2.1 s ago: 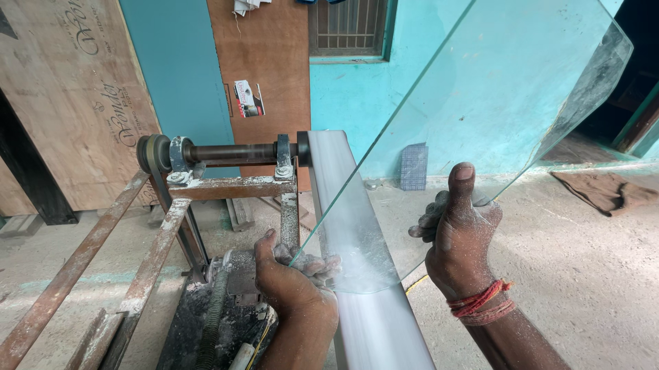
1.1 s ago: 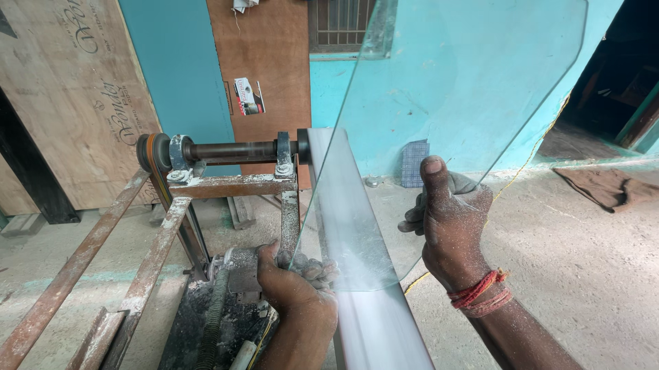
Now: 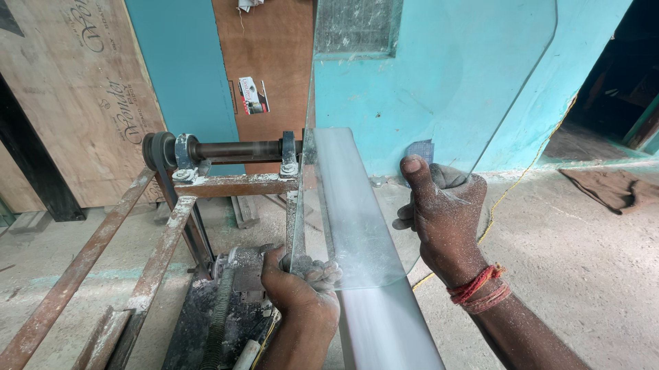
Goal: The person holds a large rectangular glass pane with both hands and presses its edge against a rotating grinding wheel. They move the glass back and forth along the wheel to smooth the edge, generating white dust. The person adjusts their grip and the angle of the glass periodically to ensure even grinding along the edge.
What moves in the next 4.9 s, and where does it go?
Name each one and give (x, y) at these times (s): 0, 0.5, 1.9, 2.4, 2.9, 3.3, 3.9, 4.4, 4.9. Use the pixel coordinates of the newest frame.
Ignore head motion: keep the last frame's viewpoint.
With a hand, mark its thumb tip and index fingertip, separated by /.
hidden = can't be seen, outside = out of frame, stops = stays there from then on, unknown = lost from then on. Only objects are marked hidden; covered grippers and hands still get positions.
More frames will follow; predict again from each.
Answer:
large clear glass pane: (412, 113) (402, 116) (457, 124) (488, 135) (515, 155) (516, 168) (516, 187) (516, 199) (526, 207)
left hand: (284, 248)/(299, 244) (286, 250)/(299, 246) (282, 242)/(293, 243) (286, 231)/(298, 236) (300, 222)/(311, 226) (308, 206)/(320, 217) (322, 205)/(330, 212) (334, 198)/(343, 220) (348, 193)/(354, 235)
right hand: (409, 157)/(414, 203) (403, 157)/(410, 200) (452, 159)/(438, 205) (481, 167)/(456, 206) (511, 184)/(458, 197) (524, 194)/(472, 210) (526, 208)/(467, 206) (527, 223)/(473, 211) (535, 231)/(467, 218)

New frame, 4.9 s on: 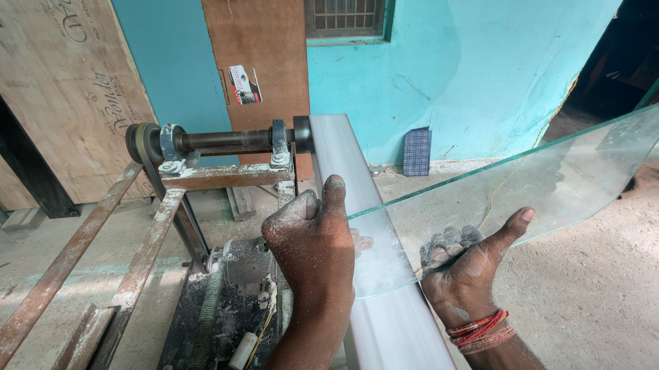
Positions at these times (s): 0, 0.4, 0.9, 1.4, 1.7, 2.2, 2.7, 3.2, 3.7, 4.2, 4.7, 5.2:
large clear glass pane: (520, 195) (515, 194) (509, 179) (509, 178) (508, 178) (511, 181) (511, 178) (511, 181) (509, 180) (511, 179) (510, 185) (509, 189)
left hand: (337, 184)/(343, 228) (332, 193)/(338, 224) (316, 202)/(321, 208) (315, 204)/(320, 212) (315, 206)/(322, 216) (316, 201)/(306, 206) (319, 205)/(320, 209) (321, 205)/(325, 213) (323, 208)/(327, 216) (324, 206)/(327, 215) (327, 205)/(327, 212) (328, 207)/(319, 214)
right hand: (530, 220)/(461, 208) (538, 212)/(474, 207) (525, 206)/(478, 196) (528, 201)/(465, 196) (526, 203)/(473, 195) (530, 200)/(467, 203) (529, 206)/(470, 192) (533, 199)/(463, 193) (529, 195)/(463, 196) (529, 201)/(468, 195) (525, 207)/(473, 197) (524, 210)/(473, 195)

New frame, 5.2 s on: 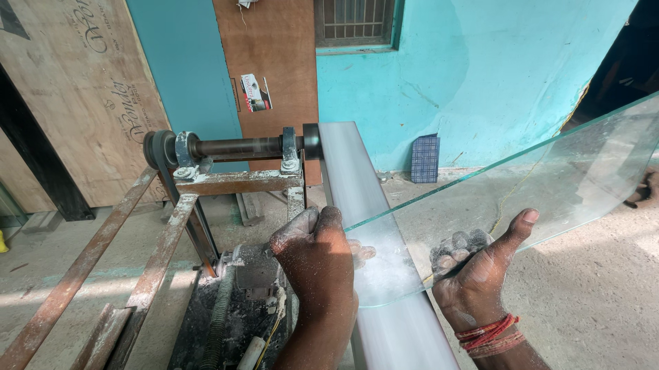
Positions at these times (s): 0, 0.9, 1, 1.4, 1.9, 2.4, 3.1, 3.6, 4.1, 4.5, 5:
large clear glass pane: (518, 195) (522, 224) (523, 224) (525, 205) (527, 163) (518, 143) (497, 126) (469, 121) (446, 117) (427, 122) (456, 124)
left hand: (336, 213)/(328, 219) (359, 208)/(358, 241) (358, 208)/(359, 243) (348, 210)/(361, 229) (322, 227)/(325, 229) (310, 235)/(315, 239) (303, 243)/(309, 247) (299, 248)/(307, 253) (300, 257)/(309, 261) (299, 259)/(308, 265) (298, 259)/(308, 268)
right hand: (534, 216)/(482, 201) (543, 234)/(478, 213) (546, 232)/(482, 216) (553, 218)/(489, 201) (544, 192)/(486, 193) (507, 182)/(475, 222) (482, 174)/(466, 212) (442, 169)/(432, 199) (419, 167)/(427, 206) (413, 162)/(421, 204) (445, 164)/(440, 203)

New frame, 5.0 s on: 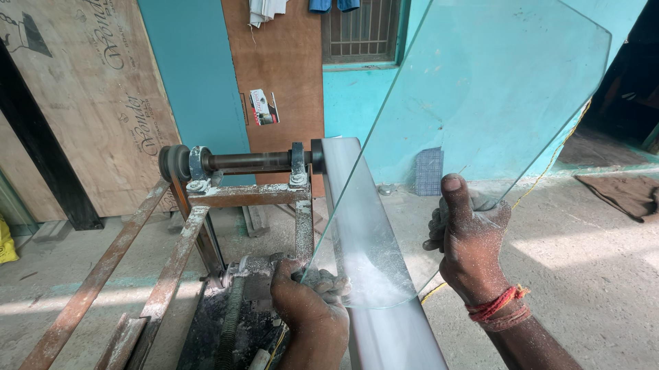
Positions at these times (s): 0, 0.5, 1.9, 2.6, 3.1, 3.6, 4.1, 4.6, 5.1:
large clear glass pane: (461, 139) (486, 153) (528, 226) (532, 252) (528, 212) (532, 162) (488, 139) (466, 134) (460, 130)
left hand: (308, 267)/(317, 275) (305, 255)/(311, 268) (355, 221)/(366, 234) (377, 221)/(373, 251) (342, 230)/(353, 235) (291, 250)/(312, 255) (290, 257)/(299, 253) (287, 265)/(300, 260) (289, 267)/(302, 267)
right hand: (452, 176)/(447, 213) (478, 184)/(462, 225) (547, 245)/(473, 219) (555, 267)/(491, 243) (542, 238)/(475, 216) (498, 208)/(479, 233) (446, 196)/(449, 219) (420, 197)/(430, 218) (425, 219)/(409, 213)

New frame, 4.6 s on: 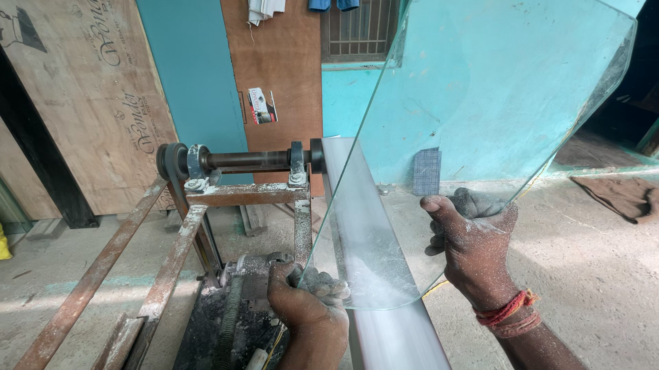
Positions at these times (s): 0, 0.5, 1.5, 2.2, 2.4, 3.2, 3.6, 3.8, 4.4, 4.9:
large clear glass pane: (468, 136) (462, 131) (463, 136) (461, 135) (462, 136) (472, 142) (495, 156) (506, 166) (522, 205) (524, 220)
left hand: (286, 266)/(300, 261) (289, 268)/(302, 268) (293, 271)/(305, 265) (293, 271)/(304, 265) (292, 271)/(305, 264) (292, 265)/(307, 263) (294, 257)/(310, 261) (295, 252)/(308, 258) (329, 232)/(347, 245) (339, 225)/(350, 244)
right hand: (422, 198)/(432, 220) (426, 221)/(411, 214) (438, 219)/(414, 211) (419, 209)/(409, 212) (424, 214)/(413, 207) (436, 195)/(441, 216) (465, 201)/(462, 224) (476, 207)/(470, 230) (520, 232)/(486, 221) (522, 239)/(475, 221)

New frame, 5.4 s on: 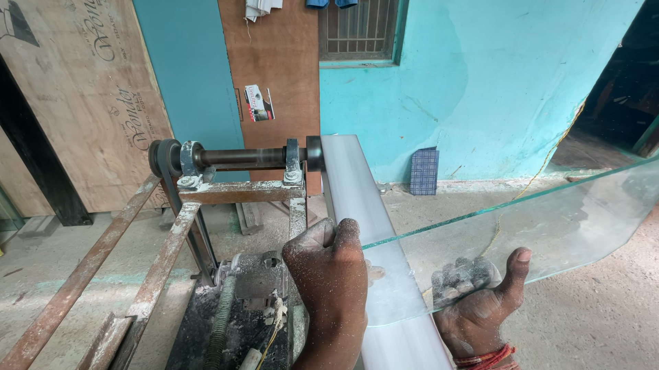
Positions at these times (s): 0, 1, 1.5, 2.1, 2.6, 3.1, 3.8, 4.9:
large clear glass pane: (520, 243) (525, 258) (528, 252) (527, 212) (519, 162) (493, 145) (474, 135) (426, 139)
left hand: (351, 229)/(358, 255) (363, 230)/(361, 266) (357, 230)/(361, 260) (333, 237)/(346, 248) (296, 256)/(311, 257) (298, 265)/(312, 265) (294, 269)/(308, 268) (288, 272)/(302, 273)
right hand: (529, 255)/(477, 236) (537, 269)/(479, 244) (540, 263)/(495, 242) (533, 242)/(487, 242) (461, 233)/(474, 206) (457, 197)/(453, 233) (433, 220)/(420, 207) (402, 203)/(411, 214)

